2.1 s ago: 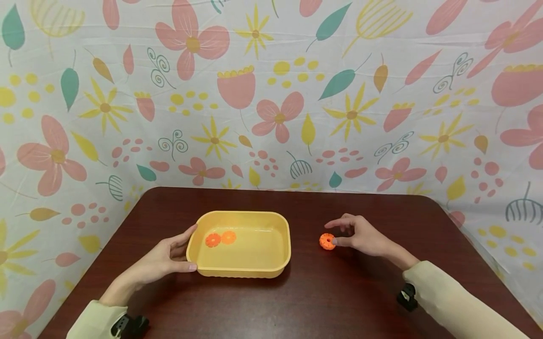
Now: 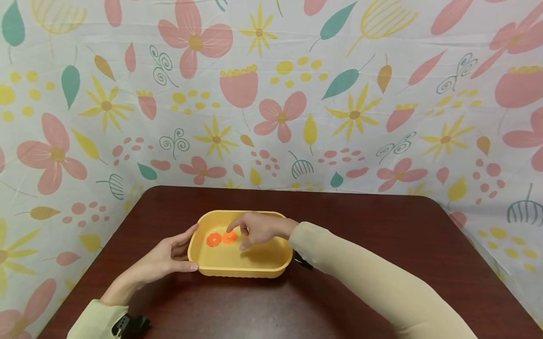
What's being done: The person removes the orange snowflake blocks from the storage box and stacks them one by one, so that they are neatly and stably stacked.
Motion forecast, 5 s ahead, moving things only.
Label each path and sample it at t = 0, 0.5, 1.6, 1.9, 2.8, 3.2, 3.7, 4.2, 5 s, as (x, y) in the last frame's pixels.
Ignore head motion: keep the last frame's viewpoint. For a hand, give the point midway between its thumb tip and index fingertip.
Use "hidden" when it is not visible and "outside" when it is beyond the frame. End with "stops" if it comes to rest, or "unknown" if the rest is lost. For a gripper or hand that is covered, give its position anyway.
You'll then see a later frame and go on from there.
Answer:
orange snowflake block: (230, 237) (230, 236) (235, 246) (235, 246) (235, 247) (234, 250) (234, 250) (242, 241) (285, 226)
right hand: (243, 242) (240, 240) (246, 248) (246, 248) (245, 248) (243, 254) (244, 254) (249, 244) (293, 228)

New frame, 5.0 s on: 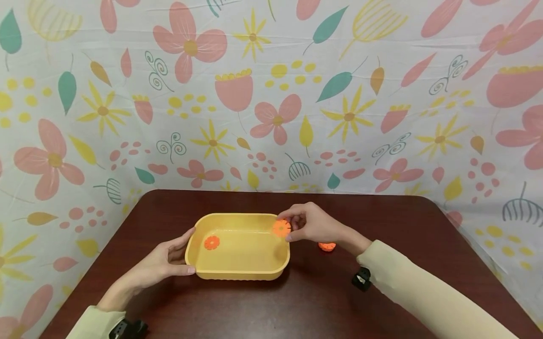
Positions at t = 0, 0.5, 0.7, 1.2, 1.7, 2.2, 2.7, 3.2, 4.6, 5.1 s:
orange snowflake block: (282, 228) (313, 227) (322, 232) (331, 238) (329, 240) stops
right hand: (290, 230) (320, 230) (330, 233) (339, 238) (338, 240) (337, 240) (336, 241) (337, 242) (291, 237) (260, 242)

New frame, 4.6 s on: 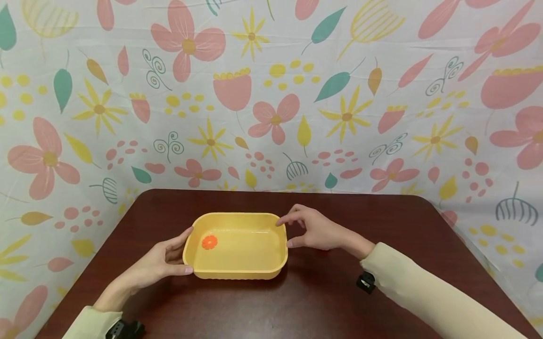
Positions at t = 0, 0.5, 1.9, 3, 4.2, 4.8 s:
right hand: (289, 236) (258, 241) (225, 243) (220, 244) (219, 250) (217, 247)

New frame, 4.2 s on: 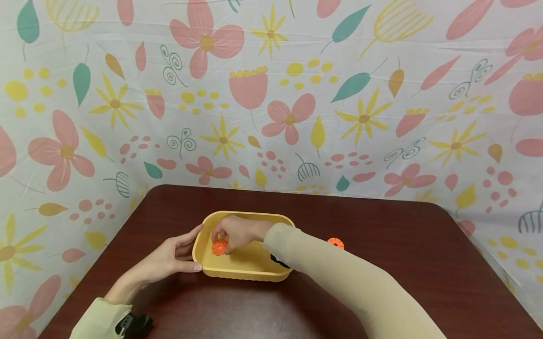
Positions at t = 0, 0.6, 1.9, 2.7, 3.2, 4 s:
orange snowflake block: (220, 248) (218, 246) (222, 245) (220, 246) (220, 249) (223, 232)
right hand: (228, 249) (226, 247) (230, 246) (226, 246) (228, 251) (231, 234)

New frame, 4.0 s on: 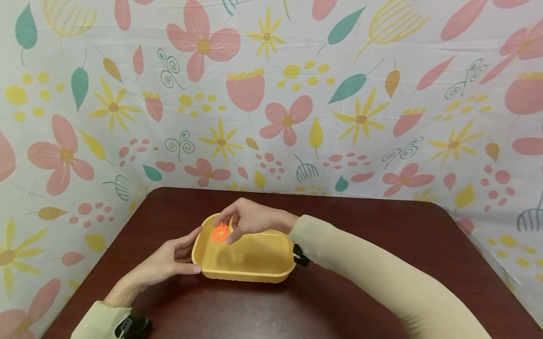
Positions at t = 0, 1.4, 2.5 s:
orange snowflake block: (221, 234) (337, 243) (334, 245)
right hand: (230, 236) (346, 243) (344, 245)

